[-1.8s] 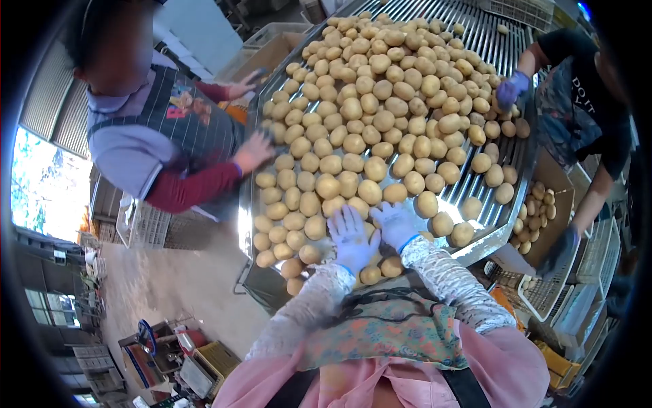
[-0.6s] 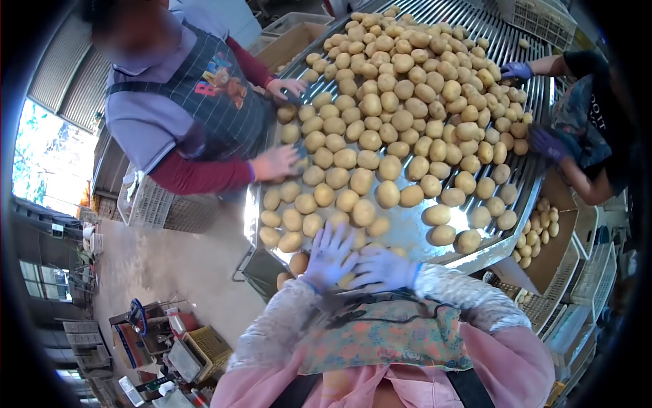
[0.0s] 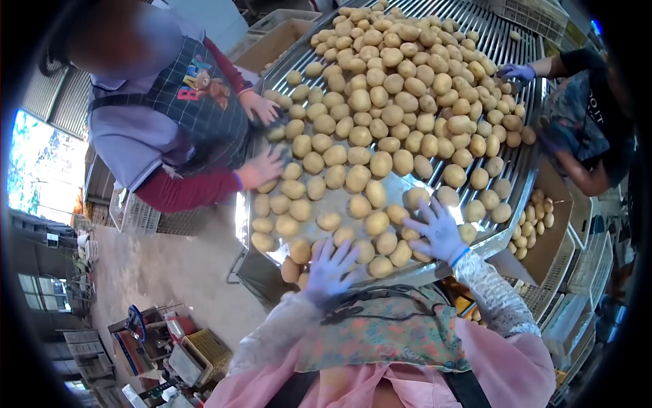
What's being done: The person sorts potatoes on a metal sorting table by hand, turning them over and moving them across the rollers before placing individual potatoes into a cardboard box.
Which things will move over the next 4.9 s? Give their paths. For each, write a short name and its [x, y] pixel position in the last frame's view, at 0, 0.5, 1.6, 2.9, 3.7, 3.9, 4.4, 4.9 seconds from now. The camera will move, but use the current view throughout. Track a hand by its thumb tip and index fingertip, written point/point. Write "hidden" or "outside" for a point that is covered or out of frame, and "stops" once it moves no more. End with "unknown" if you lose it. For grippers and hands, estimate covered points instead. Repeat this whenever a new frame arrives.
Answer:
yellow potato: hidden hidden hidden hidden hidden [418, 190] [496, 225] hidden
batch of loose potatoes: [351, 233] [325, 229] [320, 228] [335, 223] [334, 222] [338, 225] [340, 230] [355, 228]
left hand: [356, 274]/[355, 249] [342, 258]/[324, 238] [305, 257]/[293, 239] [338, 228]/[314, 204] [329, 249]/[315, 230] [306, 242]/[288, 221] [332, 276]/[324, 248] [356, 263]/[356, 238]
right hand: [412, 241]/[406, 217] [360, 236]/[355, 219] [349, 268]/[341, 245] [529, 214]/[539, 204] [352, 290]/[338, 276] [404, 223]/[402, 211] [485, 226]/[498, 206] [431, 255]/[426, 232]

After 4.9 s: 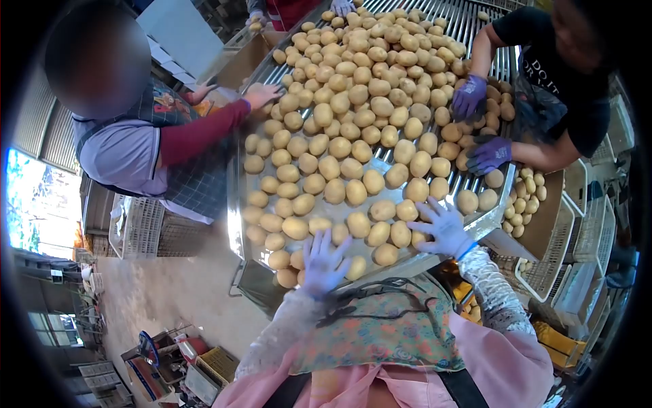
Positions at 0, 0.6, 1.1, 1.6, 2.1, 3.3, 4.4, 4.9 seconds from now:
batch of loose potatoes: [341, 226] [329, 228] [328, 224] [352, 217] [317, 224] [318, 222] [312, 226] [330, 215]
left hand: [347, 261]/[344, 236] [332, 273]/[326, 249] [347, 245]/[339, 220] [374, 230]/[366, 203] [315, 252]/[297, 235] [319, 254]/[305, 230] [338, 281]/[329, 253] [365, 245]/[355, 219]
right hand: [420, 244]/[412, 222] [360, 233]/[351, 218] [390, 194]/[394, 175] [462, 220]/[468, 188] [353, 258]/[341, 235] [346, 272]/[335, 259] [357, 262]/[341, 246] [390, 228]/[376, 209]

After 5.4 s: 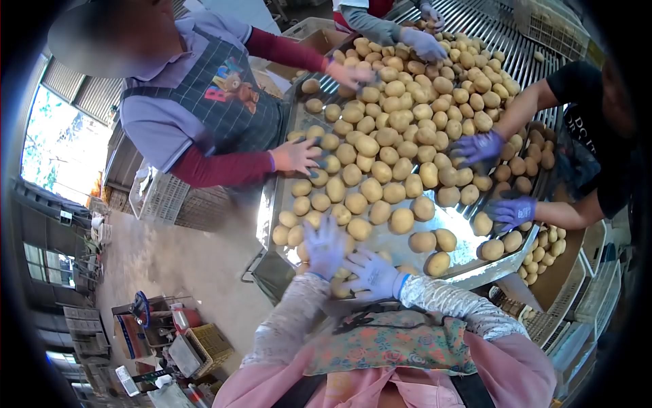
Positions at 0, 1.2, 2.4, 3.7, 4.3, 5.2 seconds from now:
yellow potato: hidden [467, 256] [537, 257] hidden hidden hidden
batch of loose potatoes: [341, 224] [363, 241] [367, 228] [356, 237] [373, 231] [349, 239]
left hand: [341, 240]/[323, 220] [354, 254]/[343, 232] [391, 238]/[393, 217] [343, 282]/[342, 259] [360, 239]/[357, 214] [346, 245]/[340, 226]
right hand: [360, 294]/[349, 283] [475, 244]/[469, 231] [526, 256]/[540, 245] [415, 259]/[418, 228] [427, 268]/[421, 258] [395, 278]/[395, 259]

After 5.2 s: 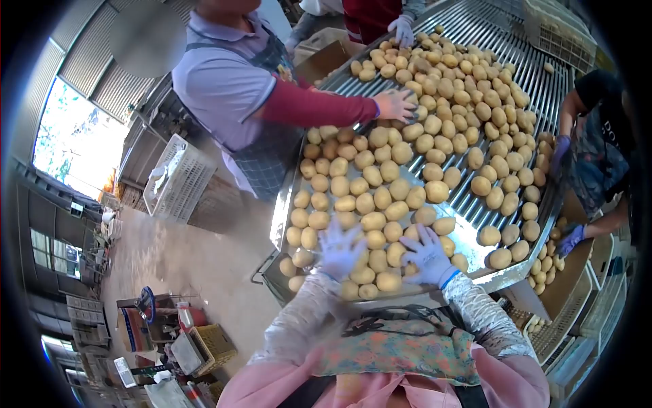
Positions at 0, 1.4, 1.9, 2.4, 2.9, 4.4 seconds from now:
batch of loose potatoes: [362, 243] [340, 231] [386, 212] [371, 236] [369, 227] [403, 240]
left hand: [358, 248]/[354, 230] [317, 241]/[309, 231] [369, 214]/[354, 191] [357, 284]/[355, 257] [368, 256]/[367, 233] [406, 273]/[412, 247]
right hand: [405, 282]/[406, 263] [355, 293]/[331, 284] [440, 207]/[441, 191] [411, 270]/[405, 246] [384, 296]/[375, 290] [463, 276]/[475, 243]

